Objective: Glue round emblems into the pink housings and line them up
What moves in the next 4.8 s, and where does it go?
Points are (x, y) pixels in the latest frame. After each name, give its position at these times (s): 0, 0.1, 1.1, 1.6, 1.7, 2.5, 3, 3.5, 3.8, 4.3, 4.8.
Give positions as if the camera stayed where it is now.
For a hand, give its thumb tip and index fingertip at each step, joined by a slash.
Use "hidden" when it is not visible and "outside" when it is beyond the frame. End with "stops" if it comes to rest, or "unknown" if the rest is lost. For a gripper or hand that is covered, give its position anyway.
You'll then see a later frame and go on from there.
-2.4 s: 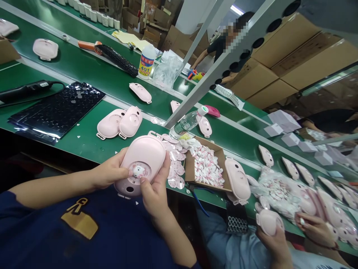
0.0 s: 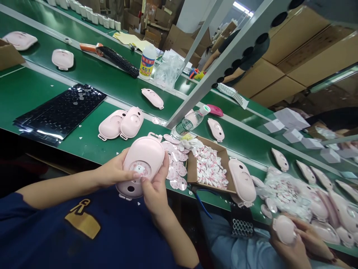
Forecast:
pink oval housing: (152, 98) (152, 98) (152, 98) (143, 109) (140, 112) (101, 159) (140, 171) (138, 179) (113, 158) (124, 163) (129, 167)
right hand: (139, 177)/(166, 154) (137, 181)/(165, 154) (237, 198)/(250, 187) (163, 167)/(170, 161) (166, 167)/(173, 162) (168, 172)/(176, 166) (151, 194)/(159, 171) (159, 183)/(164, 167) (167, 177)/(165, 169) (160, 177)/(155, 173) (153, 179)/(147, 172)

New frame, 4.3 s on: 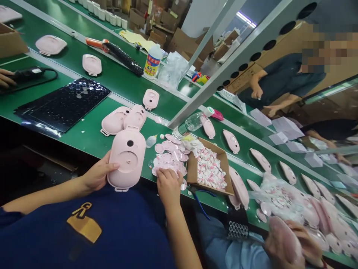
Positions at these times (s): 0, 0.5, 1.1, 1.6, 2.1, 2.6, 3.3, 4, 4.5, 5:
pink oval housing: (126, 158) (132, 162) (130, 168) (128, 168) (129, 167) (111, 197) (129, 170) (115, 153) (132, 152) (135, 158)
small glue squeeze bottle: (151, 141) (151, 141) (151, 141) (151, 141) (151, 141) (151, 141) (151, 141) (155, 162) (152, 195) (151, 192)
round pink printed disc: hidden (150, 168) (131, 172) (129, 173) (129, 174) (128, 175) (125, 176) (116, 154) (132, 167) hidden
left hand: (120, 162)/(123, 147) (126, 169)/(129, 150) (124, 176)/(129, 153) (126, 174)/(126, 152) (126, 173)/(127, 154) (107, 195)/(113, 183) (123, 177)/(130, 166) (110, 161)/(113, 141) (127, 168)/(135, 149) (123, 174)/(133, 148)
right hand: (160, 175)/(155, 171) (156, 175)/(151, 167) (141, 184)/(129, 178) (140, 186)/(146, 169) (132, 173)/(146, 152) (119, 202)/(114, 165) (126, 176)/(144, 155) (146, 166)/(152, 152) (150, 203)/(157, 180) (154, 197)/(153, 176)

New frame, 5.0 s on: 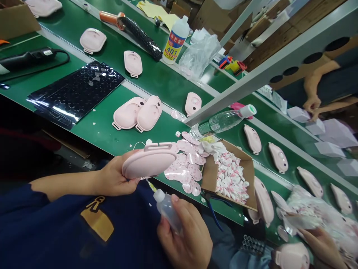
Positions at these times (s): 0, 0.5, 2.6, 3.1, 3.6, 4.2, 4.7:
pink oval housing: (149, 162) (150, 165) (133, 142) (155, 160) (154, 164) (156, 167) (157, 167)
small glue squeeze bottle: (168, 210) (167, 213) (165, 144) stops
round pink printed disc: hidden hidden (133, 149) (159, 168) (158, 169) (157, 174) (155, 176)
left hand: (135, 178)/(148, 151) (133, 181)/(146, 154) (137, 152)/(136, 133) (153, 176)/(153, 149) (154, 176)/(154, 153) (150, 181)/(154, 154) (153, 184)/(153, 157)
right hand: (169, 213)/(172, 194) (168, 215)/(171, 197) (225, 164)/(224, 163) (162, 179)/(157, 171) (162, 182)/(154, 177) (161, 181)/(176, 154) (159, 182)/(175, 158)

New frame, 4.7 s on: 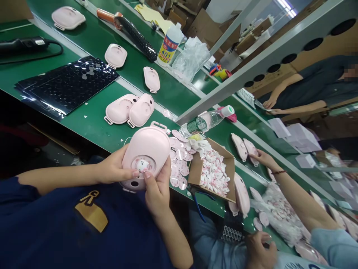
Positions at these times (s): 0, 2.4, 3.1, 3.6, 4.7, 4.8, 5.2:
pink oval housing: (152, 79) (110, 100) (133, 151) (135, 162) (127, 137) (130, 140) (129, 146)
small glue squeeze bottle: (155, 139) (155, 139) hidden hidden (150, 185) (149, 187) (148, 189)
round pink printed disc: hidden hidden (137, 159) (135, 172) (129, 151) hidden hidden
left hand: (140, 172)/(142, 149) (116, 104)/(112, 97) (130, 161)/(130, 130) (131, 174)/(138, 141) (120, 153)/(116, 123) (122, 157)/(118, 128) (120, 161)/(113, 135)
right hand: (147, 170)/(163, 151) (160, 170)/(156, 165) (132, 172)/(132, 157) (131, 177)/(135, 167) (151, 192)/(151, 173) (150, 193)/(150, 175) (151, 194)/(150, 177)

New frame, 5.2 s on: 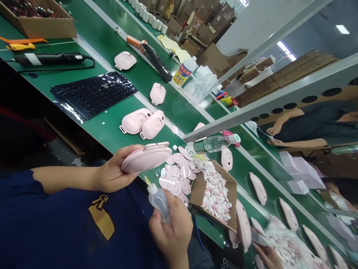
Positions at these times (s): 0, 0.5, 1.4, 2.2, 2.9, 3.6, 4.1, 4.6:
pink oval housing: (147, 158) (147, 162) (143, 164) (144, 160) (147, 161) (139, 149) (137, 148) (134, 147)
small glue squeeze bottle: (159, 203) (159, 204) (157, 207) (156, 210) (157, 210) (183, 199) (162, 158) (161, 162)
round pink printed disc: hidden hidden hidden (143, 176) (145, 175) (139, 162) (137, 156) (135, 150)
left hand: (135, 171)/(138, 147) (135, 174)/(141, 150) (132, 175)/(138, 153) (134, 173)/(139, 142) (137, 174)/(140, 141) (135, 159)/(131, 131) unknown
right hand: (161, 208)/(162, 190) (160, 210)/(161, 193) (158, 213)/(159, 195) (158, 216)/(158, 197) (159, 217)/(160, 198) (174, 203)/(182, 188) (153, 160)/(168, 153) (214, 185)/(218, 183)

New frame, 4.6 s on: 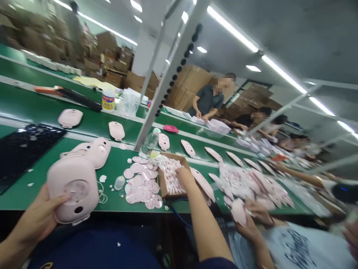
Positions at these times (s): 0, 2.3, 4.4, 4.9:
pink oval housing: (73, 188) (71, 206) (58, 207) (60, 208)
round pink printed disc: (76, 191) (75, 202) (59, 206) (61, 207)
left hand: (73, 186)/(66, 166) (63, 211)/(69, 181) (61, 209)/(57, 185) (63, 207)/(61, 183)
right hand: (173, 172)/(175, 169) (181, 168)/(178, 168) unknown

